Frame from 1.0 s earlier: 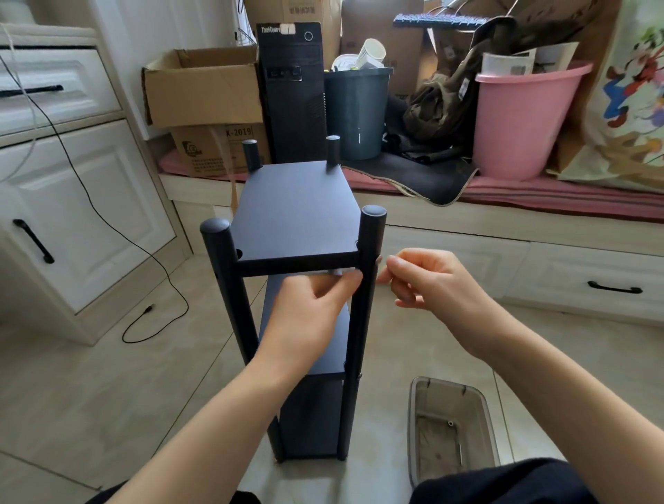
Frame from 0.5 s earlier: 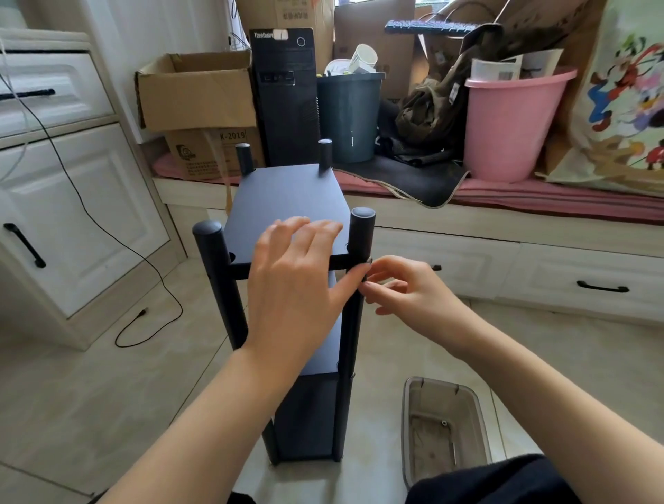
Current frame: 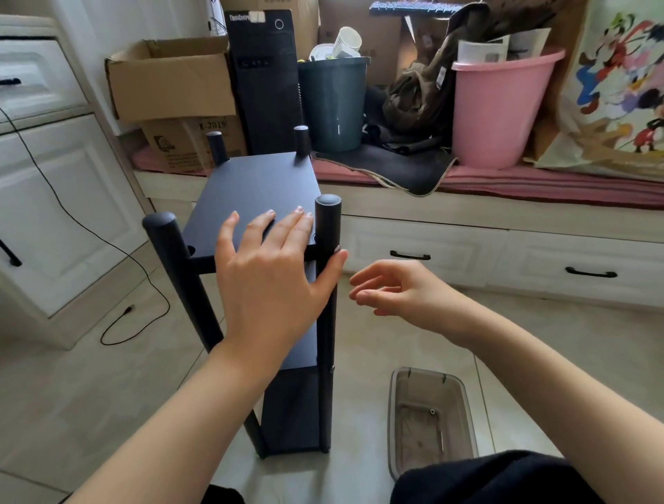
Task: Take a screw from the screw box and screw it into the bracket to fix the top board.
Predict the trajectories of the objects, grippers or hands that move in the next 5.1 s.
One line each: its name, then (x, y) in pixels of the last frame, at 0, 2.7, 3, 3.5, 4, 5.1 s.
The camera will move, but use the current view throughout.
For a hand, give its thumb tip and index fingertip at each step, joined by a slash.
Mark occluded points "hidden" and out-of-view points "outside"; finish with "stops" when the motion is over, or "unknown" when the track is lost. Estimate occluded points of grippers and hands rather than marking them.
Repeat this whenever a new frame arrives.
black three-tier shelf rack: (272, 296) (336, 262) (326, 269) (274, 287) (257, 295) (157, 345)
silver screw: (338, 248) (398, 247) (398, 246) hidden hidden (55, 395)
small metal nut: hidden hidden (402, 372) (365, 314) hidden hidden
left hand: (335, 244)/(299, 220) (399, 246)/(370, 221) (402, 237)/(370, 216) (352, 246)/(323, 221) (333, 248)/(310, 223) (44, 397)/(8, 372)
right hand: (354, 292)/(350, 283) (413, 408)/(416, 408) (402, 379)/(403, 375) (364, 320)/(364, 313) (326, 273)/(318, 277) (120, 354)/(125, 358)

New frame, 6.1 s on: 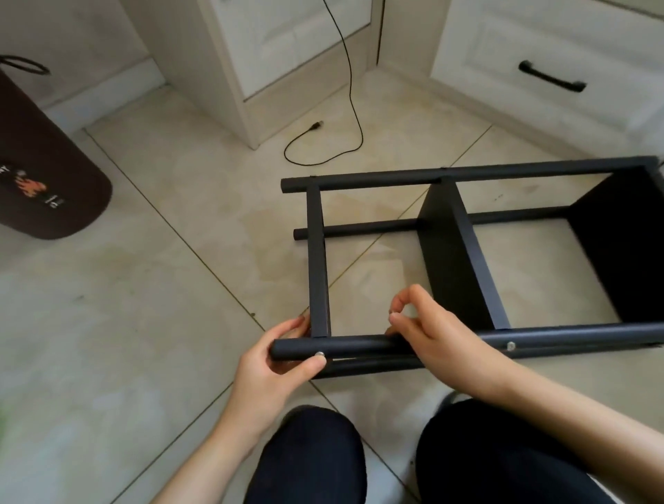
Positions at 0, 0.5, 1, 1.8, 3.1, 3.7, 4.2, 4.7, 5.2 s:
black three-tier shelf rack: (462, 265) (459, 259) (450, 257) (446, 256) (442, 254) stops
silver screw: (320, 355) (316, 369) stops
small metal nut: hidden (375, 333) (383, 329) (338, 339) hidden hidden hidden hidden hidden
left hand: (322, 368)/(304, 321) (318, 373)/(319, 295) (321, 375)/(329, 326) (327, 374)/(334, 323) stops
right hand: (386, 312)/(388, 317) (372, 334)/(372, 330) (383, 335)/(381, 330) (343, 341)/(337, 335) (317, 343)/(316, 346) (317, 346)/(322, 348) (319, 347)/(323, 352) stops

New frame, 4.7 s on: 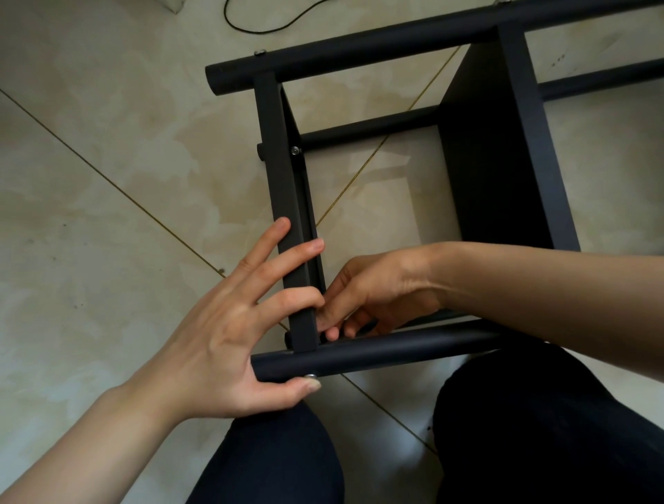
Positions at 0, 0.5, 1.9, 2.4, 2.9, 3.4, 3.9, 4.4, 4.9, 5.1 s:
black three-tier shelf rack: (505, 171) (504, 173) (505, 171) (503, 171) (504, 172) (504, 172) (504, 171) (509, 176) (528, 194) (539, 198)
silver screw: (310, 376) (310, 376) (310, 376) (310, 376) (311, 376) (310, 375) (309, 375) (310, 374) (311, 360) (310, 361)
left hand: (324, 378)/(328, 302) (322, 377)/(329, 302) (324, 377)/(328, 302) (321, 378)/(328, 301) (321, 378)/(328, 301) (323, 378)/(329, 301) (323, 378)/(329, 301) (320, 378)/(330, 286) (312, 360)/(292, 315) (298, 353)/(302, 301)
right hand: (310, 333)/(311, 339) (309, 332)/(317, 342) (304, 332)/(310, 339) (305, 333)/(312, 342) (306, 334)/(315, 343) (307, 331)/(320, 340) (307, 332)/(311, 340) (316, 323)/(313, 331) (355, 345)/(381, 354) (358, 351)/(401, 352)

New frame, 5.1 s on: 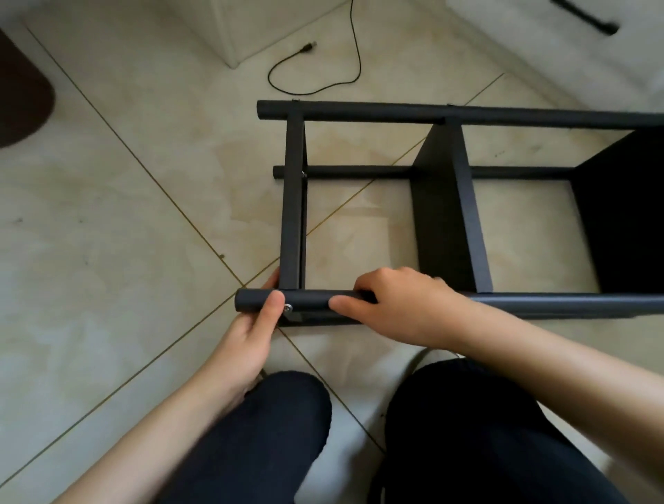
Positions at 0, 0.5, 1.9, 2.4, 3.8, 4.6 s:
black three-tier shelf rack: (451, 213) (487, 192) hidden hidden hidden hidden
silver screw: (287, 309) (295, 278) hidden hidden hidden hidden
left hand: (283, 288)/(287, 276) (289, 251)/(273, 215) unknown
right hand: (325, 299)/(355, 315) (341, 262)/(359, 285) unknown

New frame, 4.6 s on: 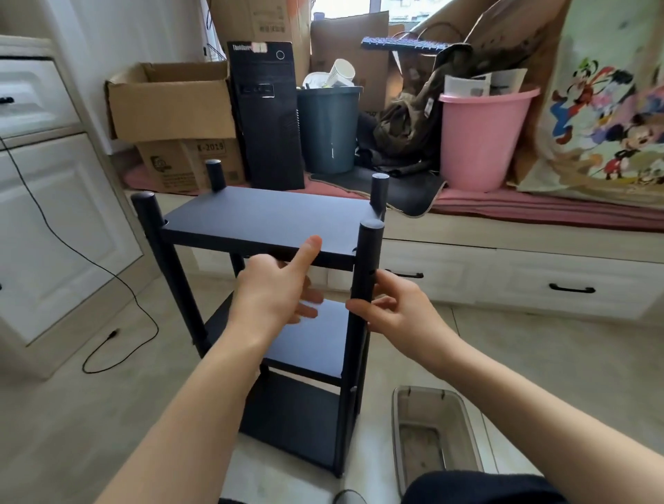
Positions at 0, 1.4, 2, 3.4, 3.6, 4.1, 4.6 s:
black three-tier shelf rack: (285, 324) (296, 315) stops
left hand: (315, 236)/(312, 279) (328, 265)/(335, 227) (340, 272)/(348, 227) (314, 246)/(328, 228) (315, 249)/(330, 228) (376, 291)/(339, 234) (372, 280)/(339, 235)
right hand: (346, 302)/(347, 290) (343, 296)/(349, 288) (342, 299)/(343, 294) (335, 193)/(357, 225) (341, 192)/(357, 223) (315, 219)/(349, 242) (344, 242)/(342, 229)

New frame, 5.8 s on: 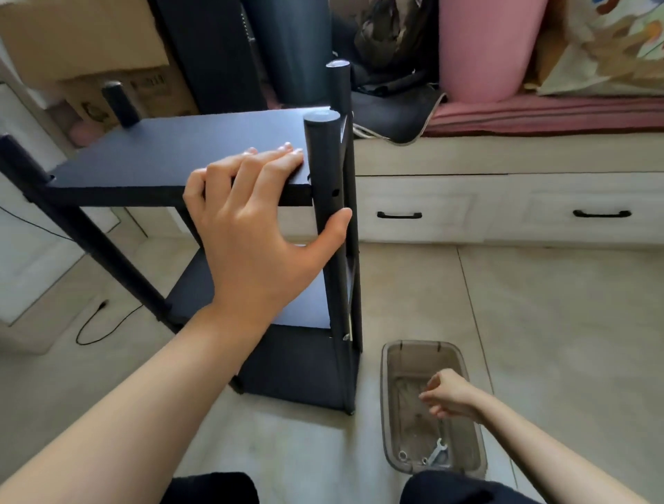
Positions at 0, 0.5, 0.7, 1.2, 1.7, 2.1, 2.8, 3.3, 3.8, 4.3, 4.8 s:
black three-tier shelf rack: (249, 272) (258, 260) (257, 260) (257, 261) (234, 274) (192, 285) (205, 281) stops
silver screw: hidden hidden hidden hidden (411, 326) (370, 180) (358, 204) (353, 202) (353, 202) (351, 196) (348, 198)
left hand: (342, 201)/(293, 161) (344, 199)/(300, 167) (343, 199)/(299, 165) (344, 201)/(299, 166) (355, 203)/(303, 158) (315, 190)/(266, 154) (300, 162)/(323, 178) (302, 173)/(318, 180) (301, 170)/(321, 181) stops
right hand: (423, 399)/(429, 400) (439, 409)/(434, 411) (439, 407)/(434, 409) (417, 400)/(424, 399) (415, 329)/(414, 330) (390, 171)/(386, 176) (357, 218)/(369, 208) (370, 212)/(374, 212) (362, 215)/(369, 213) (353, 207)/(360, 204) (347, 213)/(359, 211)

